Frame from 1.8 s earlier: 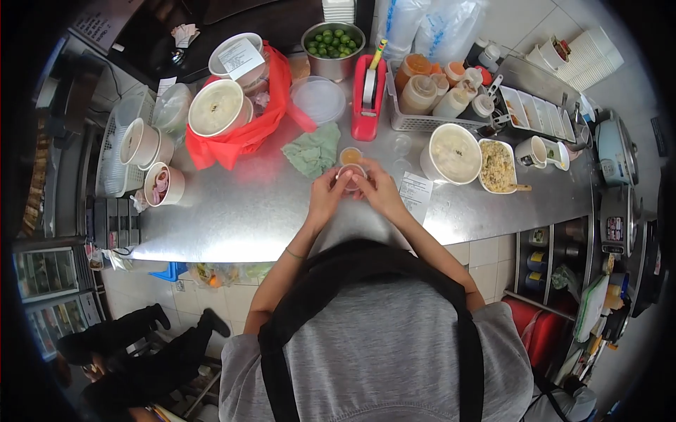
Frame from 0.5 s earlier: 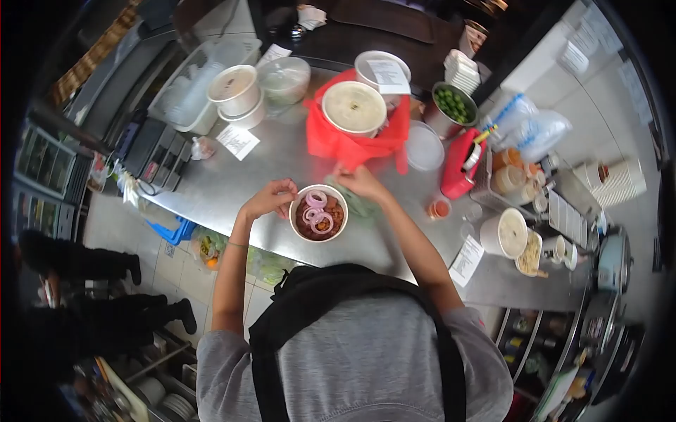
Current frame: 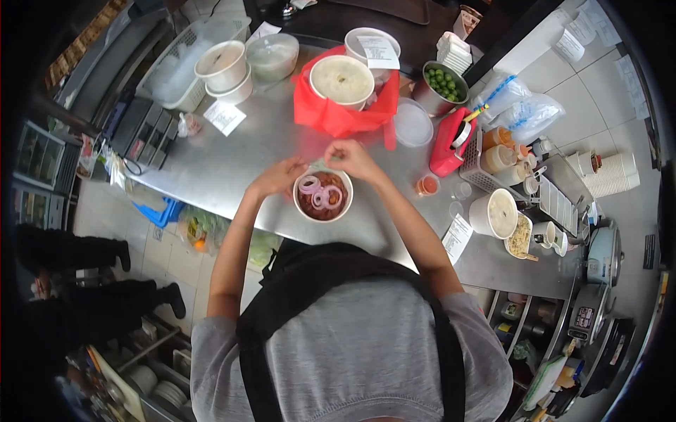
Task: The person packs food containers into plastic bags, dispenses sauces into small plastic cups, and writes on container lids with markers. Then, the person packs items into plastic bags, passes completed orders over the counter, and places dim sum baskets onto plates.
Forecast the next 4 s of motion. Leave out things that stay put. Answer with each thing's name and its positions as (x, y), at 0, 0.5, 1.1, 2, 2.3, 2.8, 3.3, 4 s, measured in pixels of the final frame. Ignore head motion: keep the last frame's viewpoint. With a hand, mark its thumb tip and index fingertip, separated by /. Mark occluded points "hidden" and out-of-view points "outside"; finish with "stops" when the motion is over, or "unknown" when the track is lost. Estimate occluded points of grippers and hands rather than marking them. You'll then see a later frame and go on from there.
paper bowl of meat and onion rings: (322, 195) (322, 195) (322, 195) (322, 195) (329, 176) stops
clear round plastic lid: hidden hidden hidden (245, 158) (330, 177) stops
left hand: (306, 169)/(300, 174) (296, 189)/(297, 191) (158, 92)/(160, 85) (227, 126)/(234, 124) (318, 149)/(322, 146) (324, 149)/(320, 141) (396, 159)/(398, 141) (457, 163)/(452, 164)
right hand: (329, 166)/(329, 161) (356, 186)/(359, 182) (410, 150)/(420, 141) (396, 172)/(395, 167) (355, 168)/(358, 159) (355, 162)/(360, 160) (464, 154)/(473, 156) (448, 245)/(451, 247)

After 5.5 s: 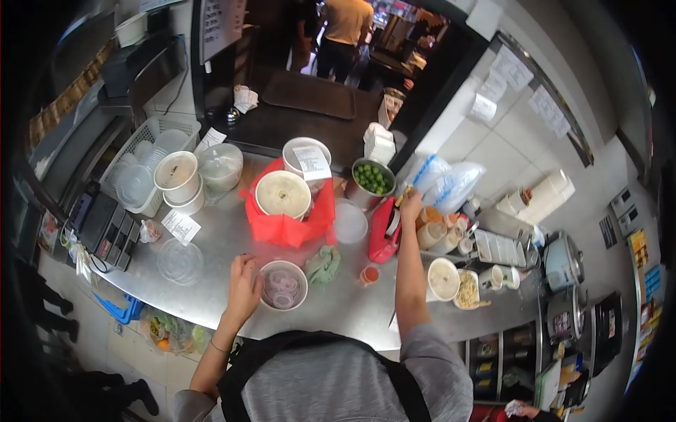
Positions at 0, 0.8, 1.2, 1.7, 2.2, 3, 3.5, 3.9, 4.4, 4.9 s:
yellow marker: (405, 196) (357, 297) (337, 273) (299, 274) (299, 273) (303, 269) stops
black marker cap: hidden (329, 315) (243, 288) (257, 299) stops
left hand: (261, 278)/(261, 261) (326, 327)/(313, 326) (265, 300)/(251, 294) (276, 303)/(266, 304) stops
right hand: (405, 193)/(412, 191) (389, 264)/(382, 288) (363, 257)/(331, 268) (279, 284)/(289, 285) (281, 283)/(290, 286) (286, 278)/(295, 281) (288, 278)/(297, 281) (291, 276)/(300, 279) stops

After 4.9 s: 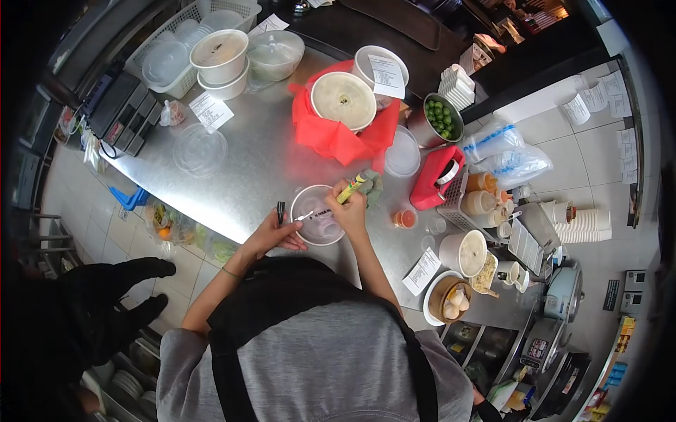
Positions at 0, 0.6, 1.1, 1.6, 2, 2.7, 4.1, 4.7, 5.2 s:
paper bowl of meat and onion rings: (318, 215) (318, 215) (330, 217) (333, 219) (329, 211) (374, 86) hidden hidden hidden
clear round plastic lid: (318, 214) (318, 214) (331, 215) (334, 218) (331, 209) (376, 80) hidden hidden hidden
yellow marker: (350, 190) (354, 189) (336, 201) (423, 177) (444, 167) (467, 156) stops
black marker cap: (281, 211) (281, 211) (308, 219) hidden hidden hidden hidden hidden hidden
red plastic bag: (340, 134) (340, 134) (340, 134) (340, 134) (340, 134) (333, 137) (376, 33) outside outside
left hand: (301, 223)/(291, 220) (301, 222)/(290, 220) (313, 226)/(306, 216) (320, 220)/(311, 201) (298, 208)/(292, 207) (352, 94)/(338, 67) outside (297, 47)/(318, 50) (331, 4)/(339, 12)
right hand: (331, 194)/(341, 200) (335, 194)/(342, 199) (318, 203)/(329, 203) (446, 176)/(448, 173) (482, 148)/(492, 144) (398, 84)/(396, 93) outside outside outside

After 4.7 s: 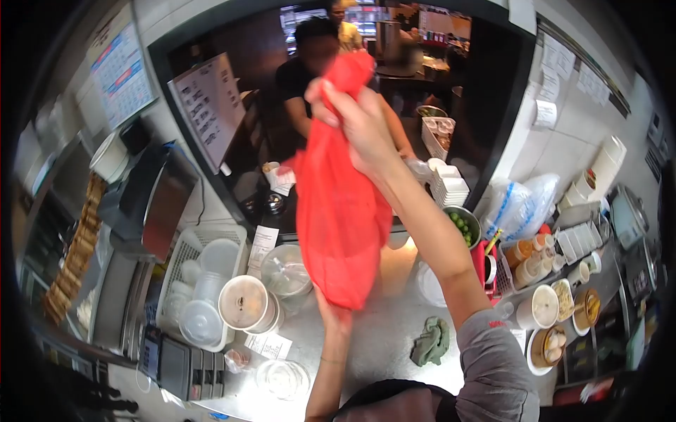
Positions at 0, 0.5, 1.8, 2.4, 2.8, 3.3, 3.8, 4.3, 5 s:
red plastic bag: (340, 206) (301, 167) (337, 101) stops
bamboo steamer of dumplings: (549, 346) (549, 346) (550, 345) (546, 346) (488, 333) (485, 334) (493, 324) (506, 328) (491, 345)
round white plate: (541, 353) (541, 353) (545, 353) (543, 349) (488, 336) (486, 339) (489, 331) (504, 335) (491, 343)
translucent squeeze bottle: (542, 268) (542, 268) (542, 268) (542, 268) (540, 268) (548, 265) (552, 304) (553, 317) (540, 270)
left hand: (312, 283)/(328, 265) (299, 195)/(310, 194) (546, 337)/(538, 331) (526, 335)/(533, 333) (465, 337)/(478, 326) (459, 340)/(476, 328) (466, 329)/(481, 317) (484, 335)/(497, 324) (491, 359)/(491, 346)
right hand: (324, 85)/(313, 99) (306, 94)/(308, 84) (566, 349)/(557, 348) (574, 334)/(562, 336) (538, 267)/(553, 256) (546, 272)/(562, 257) (565, 311)/(568, 296) (565, 323)/(567, 305) (562, 286)/(569, 275)

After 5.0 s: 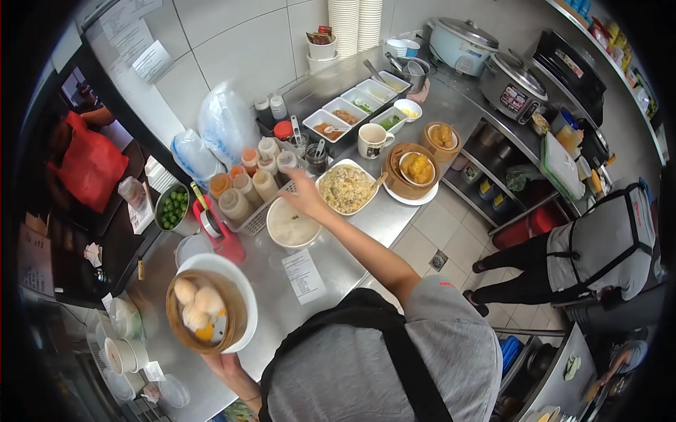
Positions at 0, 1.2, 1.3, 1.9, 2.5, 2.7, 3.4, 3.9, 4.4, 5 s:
bamboo steamer of dumplings: (205, 310) (115, 260) stops
round white plate: (217, 304) (119, 263) stops
white dish of fried rice: (346, 188) (279, 240) (232, 238) (105, 219) (116, 222) stops
large bamboo steamer with yellow rolls: (412, 171) (412, 171) (412, 171) (412, 171) (412, 171) (412, 171) (413, 170) (411, 181) (385, 172) (182, 299)
round white plate: (411, 185) (411, 185) (411, 185) (411, 185) (411, 185) (411, 185) (408, 187) (408, 192) (384, 194) (215, 287)
left hand: (194, 329)/(201, 313) (109, 284)/(110, 272) (110, 283)/(113, 273) (118, 282)/(117, 286) (115, 274)/(112, 285) (100, 268)/(96, 261) (388, 160)/(382, 162) (383, 174)/(383, 176) (341, 185)/(340, 177) (156, 329)/(158, 315)
right hand: (286, 191)/(290, 170) (291, 272)/(300, 256) (237, 268)/(247, 252) (106, 228)/(108, 227) (114, 233)/(114, 234) (146, 280)/(144, 283) (441, 162)/(436, 163) (441, 169)/(434, 170) (422, 149)/(410, 150) (192, 267)/(196, 250)

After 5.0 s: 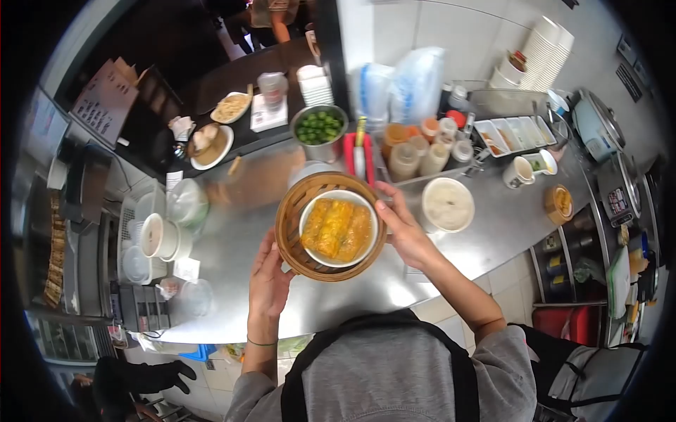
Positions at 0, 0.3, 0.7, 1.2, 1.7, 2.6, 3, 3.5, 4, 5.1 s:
large bamboo steamer with yellow rolls: (331, 226) (246, 212) (249, 200) stops
round white plate: (347, 228) (251, 225) (252, 212) (256, 207) stops
round white plate: hidden hidden hidden hidden hidden hidden hidden (516, 406) (536, 249) (520, 251)
small bamboo steamer with yellow food: (559, 204) (559, 204) (559, 204) (559, 204) (559, 204) (559, 204) (559, 204) (559, 204) (559, 205) (528, 246)
left hand: (275, 244)/(279, 227) (211, 226)/(214, 218) (220, 214)/(225, 208) (221, 220)/(218, 209) outside (405, 392)/(406, 387) unknown
right hand: (380, 202)/(377, 185) (267, 190)/(274, 183) (264, 180)/(271, 175) (320, 243)/(319, 244) outside unknown

